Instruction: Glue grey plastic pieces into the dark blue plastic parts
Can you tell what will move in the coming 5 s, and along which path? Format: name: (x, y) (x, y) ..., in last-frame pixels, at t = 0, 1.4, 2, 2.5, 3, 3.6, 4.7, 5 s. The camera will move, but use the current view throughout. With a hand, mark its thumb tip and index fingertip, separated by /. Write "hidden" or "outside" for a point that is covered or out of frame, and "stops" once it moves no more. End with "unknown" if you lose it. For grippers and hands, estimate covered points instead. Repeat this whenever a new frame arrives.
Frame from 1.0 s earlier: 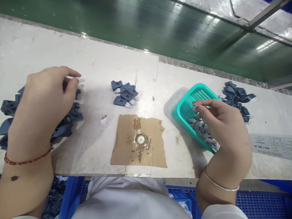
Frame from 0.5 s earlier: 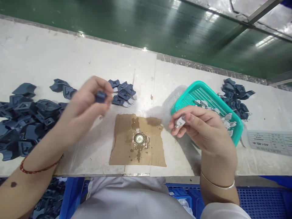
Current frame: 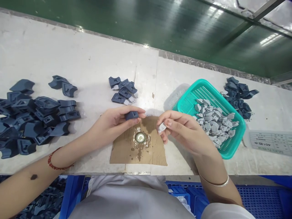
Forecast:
dark blue plastic part: (132, 115) (130, 109) (131, 110) (136, 122) (138, 128) (138, 128) (135, 120) (135, 100)
small grey plastic piece: (162, 127) (142, 138) (144, 137) (156, 130) (152, 125) (148, 126) (142, 116) (140, 104)
left hand: (141, 121)/(145, 116) (134, 110)/(138, 108) (137, 113)/(139, 120) (141, 126)/(138, 129) (145, 135)/(140, 132) (145, 133)/(136, 135) (139, 123)/(136, 120) (131, 104)/(131, 82)
right hand: (162, 120)/(157, 125) (146, 140)/(138, 141) (146, 139)/(141, 139) (155, 134)/(155, 129) (151, 130)/(152, 125) (148, 130)/(147, 128) (149, 122)/(144, 120) (204, 105)/(193, 103)

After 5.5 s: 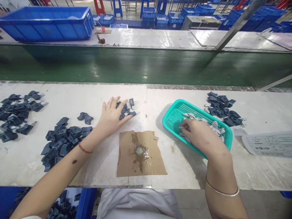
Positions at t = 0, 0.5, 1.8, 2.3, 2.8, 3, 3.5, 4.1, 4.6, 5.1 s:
dark blue plastic part: hidden (83, 117) (130, 127) (128, 128) (129, 129) (129, 131) (135, 136) (134, 138) (133, 139) (132, 137)
small grey plastic piece: (185, 127) (172, 120) (139, 149) (140, 151) (139, 151) (142, 148) (149, 135) (144, 137) (141, 138) (142, 135)
left hand: (128, 114)/(125, 102) (87, 116)/(88, 114) (133, 128)/(132, 123) (132, 131)/(125, 129) (133, 132)/(136, 128) (134, 134)/(137, 131) (139, 140)/(142, 135) (142, 145)/(139, 139) (141, 143)/(139, 141) (137, 139)/(136, 143)
right hand: (184, 129)/(182, 132) (170, 123)/(167, 119) (140, 148)/(137, 151) (138, 150)/(142, 155) (139, 149)/(143, 155) (140, 147)/(144, 151) (146, 130)/(150, 136) (141, 134)/(145, 138) (138, 137)/(142, 141) (137, 134)/(141, 137)

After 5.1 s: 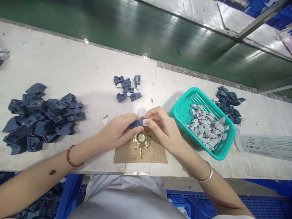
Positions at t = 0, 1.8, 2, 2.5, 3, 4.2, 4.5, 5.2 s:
dark blue plastic part: (136, 123) (124, 102) stops
small grey plastic piece: (146, 122) (132, 104) stops
dark blue plastic part: hidden (66, 98) (69, 99) (126, 102) (137, 112) (131, 107) (132, 109) (138, 124)
small grey plastic piece: hidden (185, 107) (187, 106) (177, 119) (159, 120) (140, 139) (140, 140) (155, 125)
left hand: (142, 127)/(138, 130) (77, 99)/(67, 104) (75, 100)/(64, 106) (132, 107)/(128, 99) (140, 116)/(140, 108) (134, 109)/(135, 105) (136, 111)/(139, 108) (143, 125)/(143, 133)
right hand: (144, 121)/(147, 124) (183, 108)/(181, 106) (186, 105)/(183, 104) (177, 112)/(180, 119) (158, 117)/(156, 119) (139, 140)/(144, 143) (140, 138)/(147, 145) (156, 120)/(156, 124)

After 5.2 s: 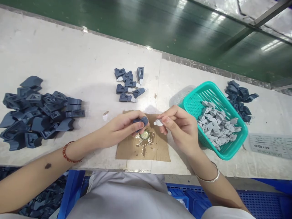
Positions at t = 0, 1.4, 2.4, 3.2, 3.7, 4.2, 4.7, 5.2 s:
dark blue plastic part: (141, 122) (140, 128) (138, 122) (108, 105) (106, 78) (107, 73) stops
small grey plastic piece: (159, 122) (151, 124) (147, 122) hidden hidden hidden hidden hidden
dark blue plastic part: hidden hidden hidden hidden hidden (75, 103) (79, 90) (133, 108)
small grey plastic piece: hidden hidden hidden hidden (195, 110) (197, 99) (181, 110) (158, 121)
left hand: (146, 122)/(145, 131) (150, 123)/(139, 134) (146, 122)/(140, 131) (117, 100)/(102, 112) (120, 93)/(109, 73) (86, 101)/(80, 94) (90, 90)/(86, 92) (138, 108)/(137, 104)
right hand: (161, 117)/(160, 122) (156, 122)/(150, 123) (155, 124)/(154, 131) (197, 109)/(196, 107) (194, 112)/(193, 110) (198, 98)/(192, 94) (184, 106)/(173, 105) (157, 119)/(153, 123)

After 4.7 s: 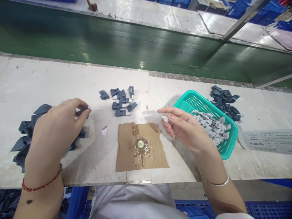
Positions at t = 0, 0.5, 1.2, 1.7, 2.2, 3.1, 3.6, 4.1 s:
dark blue plastic part: (82, 111) (127, 121) (131, 122) (129, 125) (136, 134) (136, 137) (135, 135) (137, 143)
small grey plastic piece: (165, 119) (149, 130) (138, 146) (140, 145) (150, 132) (142, 134) (141, 127) (142, 133)
left hand: (91, 111)/(88, 112) (131, 121)/(131, 117) (134, 123)/(134, 120) (131, 121)/(136, 126) (137, 134)/(139, 143) (139, 135)/(137, 146) (139, 130)/(139, 142) (143, 133)/(143, 149)
right hand: (166, 115)/(159, 115) (146, 129)/(145, 132) (136, 145)/(146, 152) (137, 141)/(146, 148) (147, 124)/(154, 133) (140, 131)/(143, 138) (139, 134)/(137, 125) (132, 142)/(132, 130)

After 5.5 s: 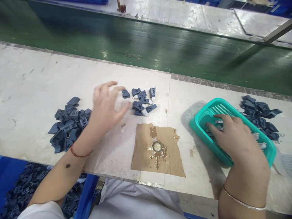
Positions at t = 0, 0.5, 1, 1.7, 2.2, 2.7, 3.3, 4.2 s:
dark blue plastic part: hidden (74, 99) (101, 104) (143, 112) (147, 121) (150, 119) (151, 116) (149, 120)
small grey plastic piece: hidden (208, 126) (213, 119) (179, 132) (167, 137) (163, 140) (155, 147) (165, 139)
left hand: (127, 102)/(123, 90) (81, 100)/(77, 101) unknown
right hand: (207, 123)/(213, 117) (207, 127)/(202, 125) (215, 115)/(207, 113) (177, 126)/(181, 134) (165, 131)/(168, 139) (159, 133)/(164, 142) (155, 144)/(160, 151) (164, 134)/(166, 141)

